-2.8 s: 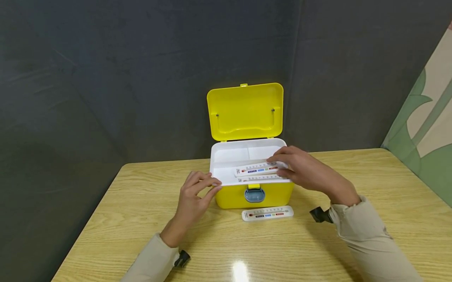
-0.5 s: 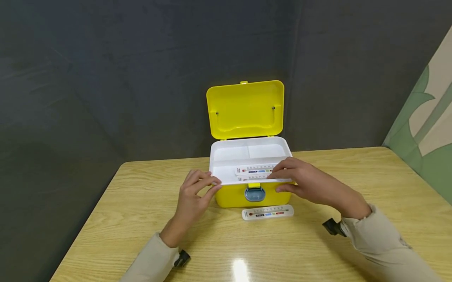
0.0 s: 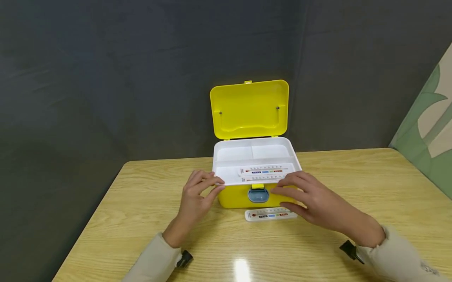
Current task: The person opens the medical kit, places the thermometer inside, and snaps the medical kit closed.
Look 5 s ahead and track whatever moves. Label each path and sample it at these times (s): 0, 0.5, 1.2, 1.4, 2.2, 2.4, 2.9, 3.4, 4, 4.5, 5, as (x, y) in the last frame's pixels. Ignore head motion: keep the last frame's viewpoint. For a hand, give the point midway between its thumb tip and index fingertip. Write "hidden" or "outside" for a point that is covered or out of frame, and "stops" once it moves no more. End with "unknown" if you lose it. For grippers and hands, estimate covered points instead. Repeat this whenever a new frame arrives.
white thermometer: (271, 214) (270, 215) (269, 218) (269, 218) (268, 222) (269, 223) (269, 225) (269, 226) (266, 229) (263, 225) (264, 221)
right hand: (282, 201) (284, 217) (285, 223) (283, 223) (282, 221) (281, 221) (282, 224) (282, 226) (278, 227) (275, 221) (278, 218)

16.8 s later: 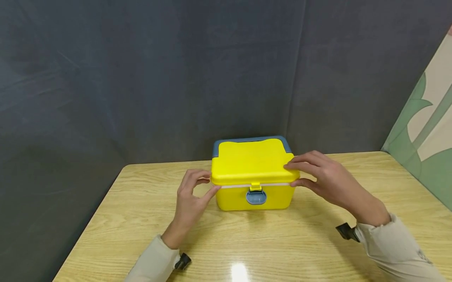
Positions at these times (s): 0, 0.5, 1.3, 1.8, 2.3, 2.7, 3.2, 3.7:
right hand: (295, 177) (293, 179) (273, 182) (271, 184) (263, 194) stops

